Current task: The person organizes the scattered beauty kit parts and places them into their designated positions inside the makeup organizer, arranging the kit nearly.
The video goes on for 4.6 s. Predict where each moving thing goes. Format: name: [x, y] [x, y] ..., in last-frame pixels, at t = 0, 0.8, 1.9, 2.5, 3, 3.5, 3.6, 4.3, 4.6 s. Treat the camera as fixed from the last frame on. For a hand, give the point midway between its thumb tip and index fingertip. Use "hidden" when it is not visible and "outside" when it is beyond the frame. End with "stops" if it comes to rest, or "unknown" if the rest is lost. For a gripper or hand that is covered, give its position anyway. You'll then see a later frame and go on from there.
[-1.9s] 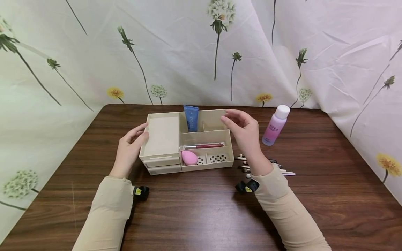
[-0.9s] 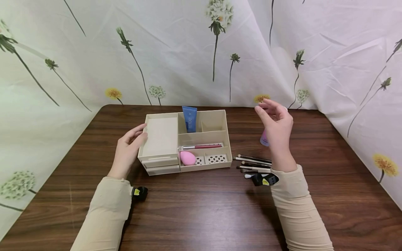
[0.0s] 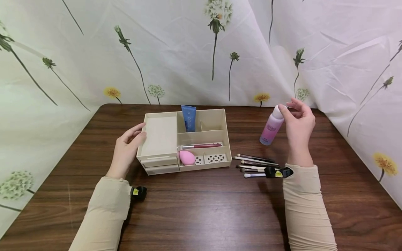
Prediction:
pink bottle with white cap: [273, 125] [272, 125] [272, 125] [268, 119] [262, 116] [258, 115] [257, 115] [247, 115] [238, 117]
right hand: [276, 101] [270, 111] [265, 113] [264, 105] [261, 102] [258, 101] [257, 101] [247, 104] [238, 105]

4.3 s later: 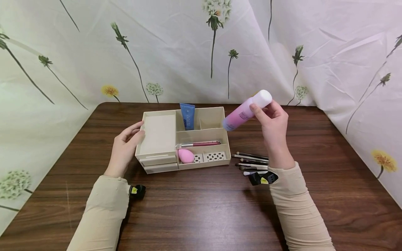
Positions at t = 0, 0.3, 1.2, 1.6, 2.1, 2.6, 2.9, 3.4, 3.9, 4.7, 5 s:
pink bottle with white cap: [246, 111] [238, 112] [224, 107] [219, 108] [215, 109] [214, 113] stops
right hand: [246, 102] [237, 103] [220, 98] [212, 98] [207, 100] [204, 105] [203, 106] [202, 109] [202, 108] [210, 107] [216, 111]

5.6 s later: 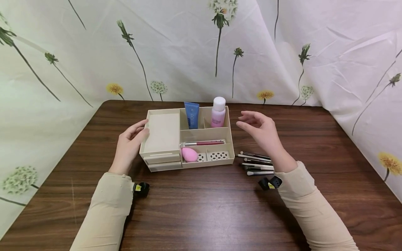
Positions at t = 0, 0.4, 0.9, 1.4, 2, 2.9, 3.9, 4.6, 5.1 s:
thick black makeup brush: [258, 155] [258, 155] [258, 155] [258, 155] [259, 156] [259, 155] [241, 143] [216, 142] [205, 138]
right hand: [231, 118] [238, 127] [243, 143] [246, 155] [246, 155] [245, 154] [228, 138] [205, 134] [194, 127]

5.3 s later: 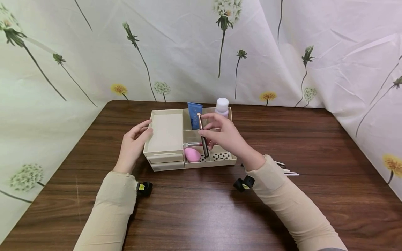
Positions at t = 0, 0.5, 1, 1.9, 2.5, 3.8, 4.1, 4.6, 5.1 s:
thick black makeup brush: [203, 135] [191, 130] [183, 128] [154, 133] stops
right hand: [192, 125] [180, 123] [171, 121] [169, 121] [177, 125] [227, 135] [235, 137] [242, 141] [243, 147]

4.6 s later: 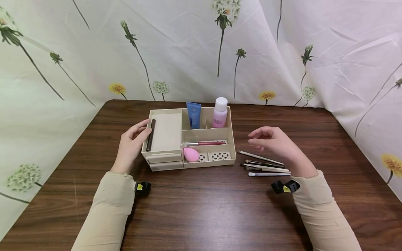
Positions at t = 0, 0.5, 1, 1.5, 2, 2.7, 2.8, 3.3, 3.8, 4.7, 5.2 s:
slim white makeup brush: [260, 157] [260, 157] [260, 157] [261, 158] [261, 157] [261, 150] [260, 149] [257, 145] [253, 146] [244, 145] [236, 145]
right hand: [241, 141] [242, 147] [246, 152] [247, 154] [246, 154] [245, 147] [245, 146] [246, 141] [241, 141] [232, 138] [227, 138]

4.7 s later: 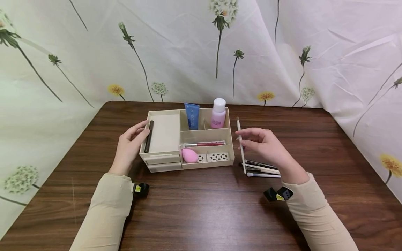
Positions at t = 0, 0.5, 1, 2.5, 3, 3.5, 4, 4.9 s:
slim white makeup brush: [241, 145] [233, 146] [221, 143] [185, 132] [178, 130] [174, 128] [160, 133] [160, 133]
right hand: [230, 139] [225, 138] [213, 133] [176, 122] [168, 122] [165, 121] [163, 121] [175, 121]

